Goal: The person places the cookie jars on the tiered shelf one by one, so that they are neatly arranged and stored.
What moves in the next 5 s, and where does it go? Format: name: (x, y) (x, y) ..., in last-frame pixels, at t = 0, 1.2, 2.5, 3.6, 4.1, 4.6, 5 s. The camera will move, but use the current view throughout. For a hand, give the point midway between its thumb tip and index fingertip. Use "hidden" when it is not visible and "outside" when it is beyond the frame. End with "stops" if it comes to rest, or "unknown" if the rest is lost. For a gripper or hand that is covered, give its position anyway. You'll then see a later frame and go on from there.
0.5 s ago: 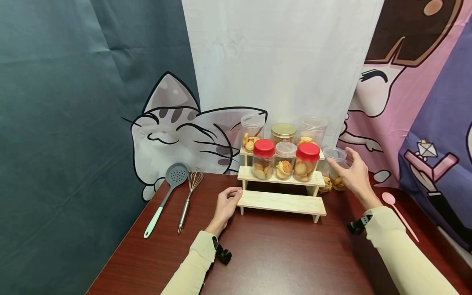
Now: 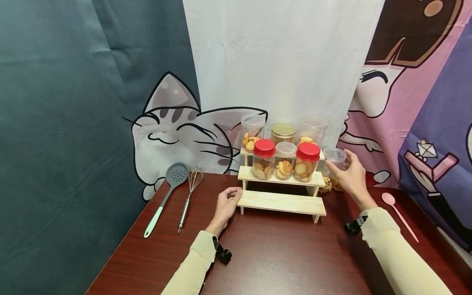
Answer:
tall clear cookie jar with clear lid: (330, 170) (344, 175) (275, 180) stops
right hand: (338, 155) (355, 156) (279, 165) (307, 165) (336, 155) (354, 162) (350, 167)

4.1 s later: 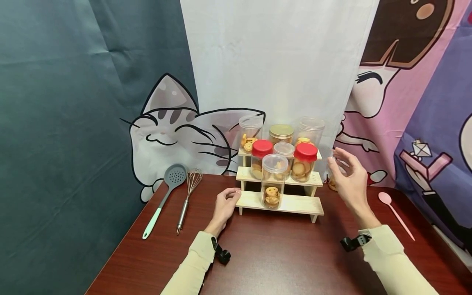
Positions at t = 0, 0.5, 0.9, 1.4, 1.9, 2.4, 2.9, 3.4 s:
small clear cookie jar with clear lid: (337, 179) (337, 179) (339, 175) (338, 174) (340, 170) (336, 183) (301, 191) (295, 189)
right hand: (333, 155) (351, 162) (347, 167) (344, 168) (343, 165) (338, 175) (302, 183) (297, 183)

